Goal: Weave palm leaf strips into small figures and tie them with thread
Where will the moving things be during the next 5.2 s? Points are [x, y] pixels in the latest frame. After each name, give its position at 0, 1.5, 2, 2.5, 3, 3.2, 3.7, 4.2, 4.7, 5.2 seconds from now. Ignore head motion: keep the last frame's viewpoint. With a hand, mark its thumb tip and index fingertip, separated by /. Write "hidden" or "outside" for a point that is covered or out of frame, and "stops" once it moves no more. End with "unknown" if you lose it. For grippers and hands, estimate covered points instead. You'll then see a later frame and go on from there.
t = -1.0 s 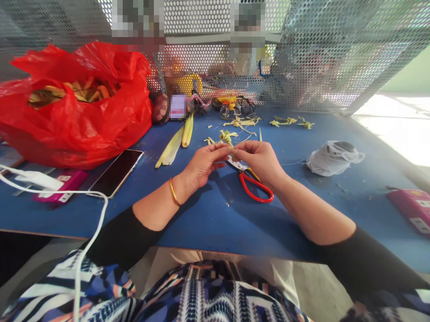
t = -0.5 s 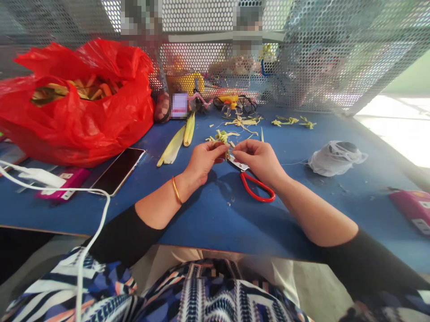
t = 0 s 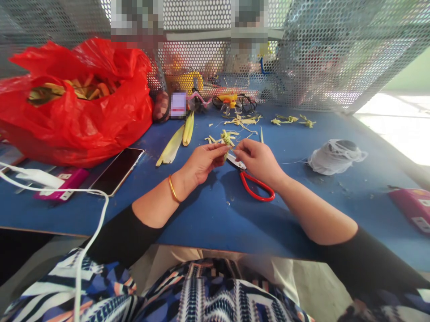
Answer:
small woven leaf figure: [227, 140] [235, 145] [234, 147] [226, 147] [225, 148] [223, 147] [224, 147] [225, 150] stops
left hand: [234, 148]/[229, 148] [235, 155]/[233, 159] [233, 155]/[235, 156] [237, 152]/[230, 156] [234, 156]/[228, 152] [234, 154]/[226, 152] [233, 154]/[227, 152] [239, 154]/[230, 156] [238, 157]/[231, 155] [238, 159]/[232, 156]
right hand: [235, 152]/[238, 158] [232, 150]/[238, 153] [231, 154]/[237, 153] [230, 158]/[234, 149] [233, 156]/[235, 147] [228, 157]/[232, 150] [224, 157]/[233, 153] [229, 164]/[233, 154] [230, 165]/[233, 153] [232, 157]/[236, 149]

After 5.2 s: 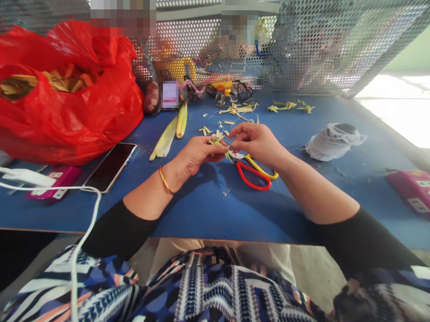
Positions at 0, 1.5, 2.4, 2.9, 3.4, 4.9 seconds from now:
small woven leaf figure: [219, 142] [219, 141] [216, 140] [216, 140] [216, 139] [226, 129]
left hand: [232, 149]/[226, 146] [233, 149]/[226, 146] [231, 146]/[223, 143] [231, 145]/[223, 142] [229, 145]/[222, 142] [219, 123]/[214, 137]
right hand: [227, 146]/[230, 138] [229, 151]/[229, 142] [223, 147]/[228, 142] [227, 147]/[229, 139] [224, 152]/[227, 147] [236, 137]/[233, 136]

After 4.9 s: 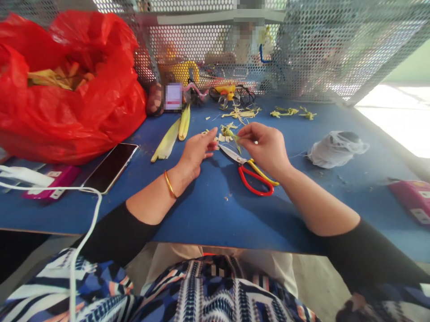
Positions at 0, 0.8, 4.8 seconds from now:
small woven leaf figure: [230, 133] [234, 156] [284, 116]
left hand: [224, 127]/[218, 140] [240, 147]/[240, 152] [162, 149]/[161, 147]
right hand: [240, 141]/[237, 140] [231, 141]/[234, 140] unknown

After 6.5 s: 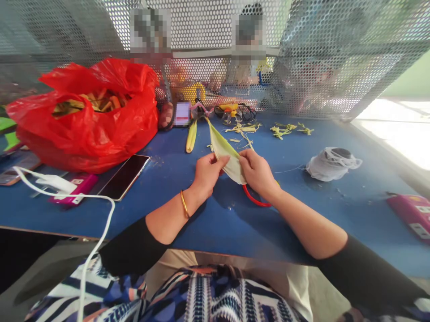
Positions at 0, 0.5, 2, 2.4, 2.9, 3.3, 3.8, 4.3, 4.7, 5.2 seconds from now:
red and yellow scissors: [255, 194] [255, 194] [250, 175] [242, 163] [245, 168] [245, 167] [247, 167] [246, 168] [246, 169] [249, 162]
wide pale green leaf: [226, 154] [227, 151] [208, 144] [201, 139] [208, 141] [211, 144] [206, 146] [205, 152] [205, 156] [204, 157]
left hand: [230, 157]/[229, 159] [235, 158]/[227, 176] [204, 144]/[203, 151] [196, 138]/[196, 144] [205, 141]/[203, 150] [211, 143]/[207, 153] [214, 140]/[211, 150] [215, 139]/[215, 150] [219, 144]/[218, 154] [212, 148]/[213, 148]
right hand: [238, 158]/[238, 162] [246, 150]/[246, 155] [248, 176]/[243, 171] [232, 168]/[235, 152] [229, 171]/[236, 162] [229, 168]/[235, 163] [229, 166]/[236, 165] [226, 171]/[232, 164] [228, 168]/[235, 170] [239, 163]/[247, 158]

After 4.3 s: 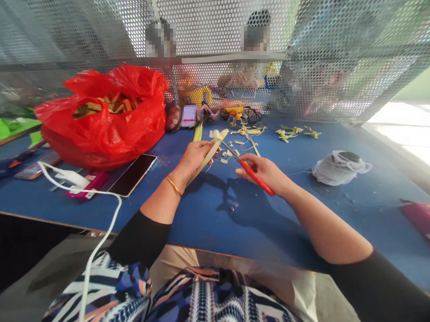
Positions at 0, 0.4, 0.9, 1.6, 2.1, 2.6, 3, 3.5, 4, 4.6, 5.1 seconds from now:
red and yellow scissors: [249, 168] [249, 169] [253, 164] [238, 190] [226, 191] [244, 176] [244, 154] [305, 199] [278, 186] [251, 166] [317, 205]
wide pale green leaf: [210, 153] [210, 157] [209, 158] [196, 142] [193, 140] [197, 141] [199, 144] [204, 145] [207, 147] stops
left hand: [220, 140]/[219, 151] [223, 146]/[222, 155] [217, 149]/[218, 149] [195, 133]/[196, 132] [193, 130]/[193, 129] [199, 130]/[197, 132] [201, 133]/[201, 134] [209, 132]/[205, 135] [212, 134]/[207, 137] [210, 136]/[209, 138] [215, 135]/[210, 138]
right hand: [230, 171]/[236, 165] [232, 169]/[238, 171] [243, 165]/[251, 160] [249, 197]/[243, 185] [237, 194]/[224, 187] [247, 181]/[241, 176] [244, 156]/[244, 155] [311, 205]/[298, 196] [284, 193]/[276, 185] [257, 175]/[252, 168] [328, 213]/[316, 200]

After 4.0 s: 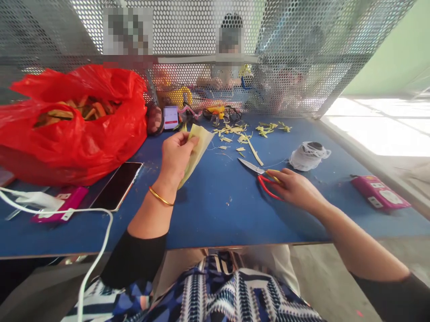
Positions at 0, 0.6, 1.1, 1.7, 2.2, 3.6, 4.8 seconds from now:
red and yellow scissors: [265, 177] [239, 162] [297, 188] [250, 163] [243, 178] stops
wide pale green leaf: [198, 148] [197, 148] [199, 149] [199, 150] [201, 151] [225, 140] [226, 149]
narrow leaf strip: [255, 152] [255, 152] [255, 152] [255, 152] [253, 150] [273, 152] [273, 152]
left hand: [201, 135]/[197, 139] [200, 138]/[199, 139] [205, 136]/[201, 140] [204, 139]/[200, 141] [207, 140]/[203, 143] [235, 149]/[229, 154] [231, 160]/[230, 163]
right hand: [269, 182]/[262, 176] [245, 169]/[240, 163] [305, 193]/[295, 184] [256, 168]/[251, 164] [243, 173]/[244, 178] [245, 153]/[243, 157] [240, 153]/[239, 162]

